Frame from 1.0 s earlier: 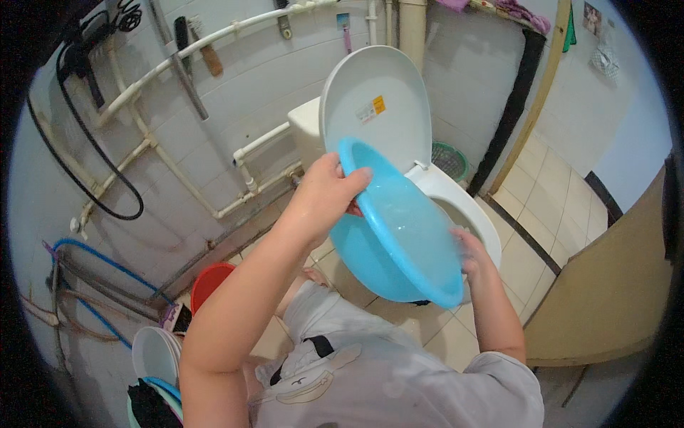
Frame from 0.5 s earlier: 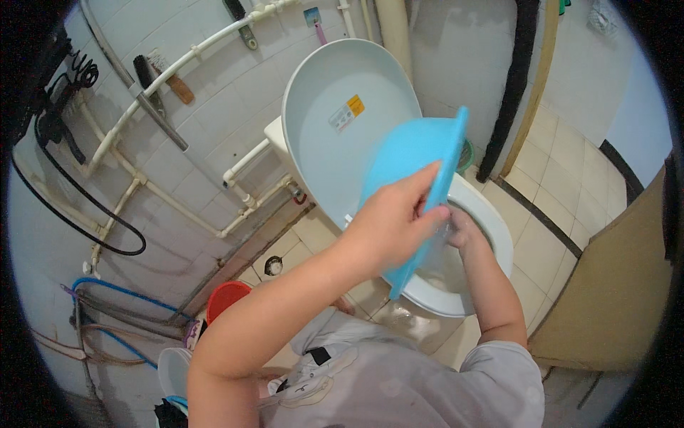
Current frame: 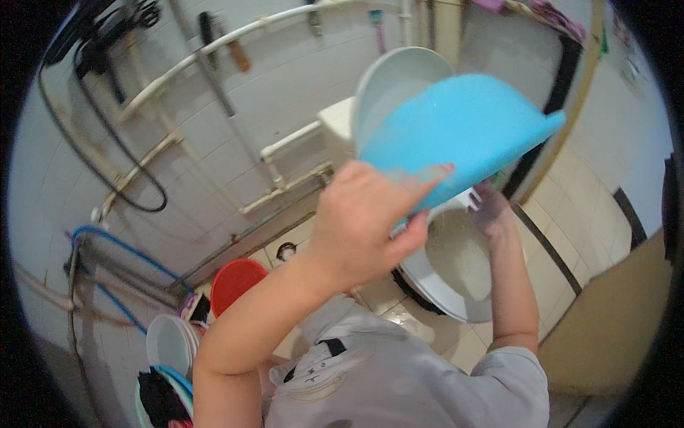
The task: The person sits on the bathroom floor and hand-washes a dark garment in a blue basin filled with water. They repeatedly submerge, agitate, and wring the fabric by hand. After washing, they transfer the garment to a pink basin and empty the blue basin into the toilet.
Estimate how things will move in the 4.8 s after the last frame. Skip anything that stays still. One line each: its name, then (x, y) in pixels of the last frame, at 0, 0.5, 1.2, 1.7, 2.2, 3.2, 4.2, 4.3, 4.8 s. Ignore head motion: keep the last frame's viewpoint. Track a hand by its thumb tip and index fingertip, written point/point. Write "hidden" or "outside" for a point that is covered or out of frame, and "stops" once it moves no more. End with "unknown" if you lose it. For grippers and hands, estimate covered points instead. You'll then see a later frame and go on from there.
light blue plastic basin with red print: (460, 139) (161, 207) (231, 294) (217, 289) (200, 288) (185, 294) (211, 289) (216, 288) (197, 291)
left hand: (411, 212)/(433, 173) (119, 265)/(105, 257) (218, 330)/(212, 329) (215, 325)/(211, 327) (202, 312)/(186, 318) (173, 305)/(169, 303) (202, 320)/(200, 319) (210, 320)/(208, 321) (161, 327)/(139, 315)
right hand: (482, 180)/(473, 178) (245, 161)/(245, 153) (267, 262)/(266, 278) (245, 253)/(243, 262) (203, 250)/(200, 239) (105, 208)/(104, 212) (229, 267)/(231, 264) (228, 266)/(229, 263) (213, 289)/(213, 287)

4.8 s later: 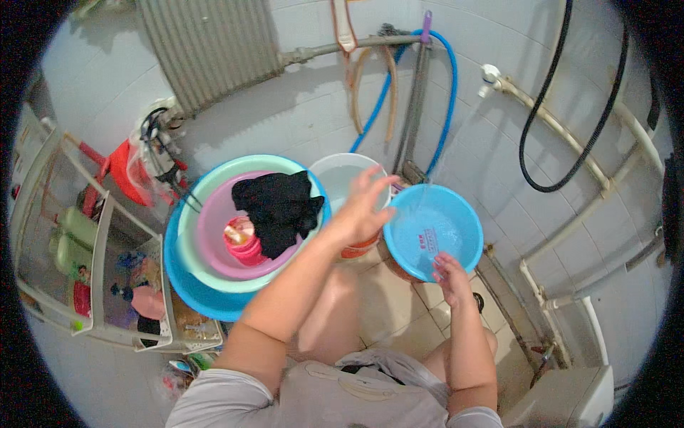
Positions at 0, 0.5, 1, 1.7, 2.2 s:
large black garment: (278, 208) (285, 208) (251, 130) (433, 233) (433, 233)
left hand: (388, 218)/(392, 178) (290, 216)/(301, 186) (237, 81)/(219, 55) (420, 172)/(409, 150) (282, 229)/(282, 213)
right hand: (441, 260)/(440, 254) (428, 262)/(426, 256) (424, 262)/(420, 256) (463, 252)/(458, 246) (427, 259)/(423, 253)

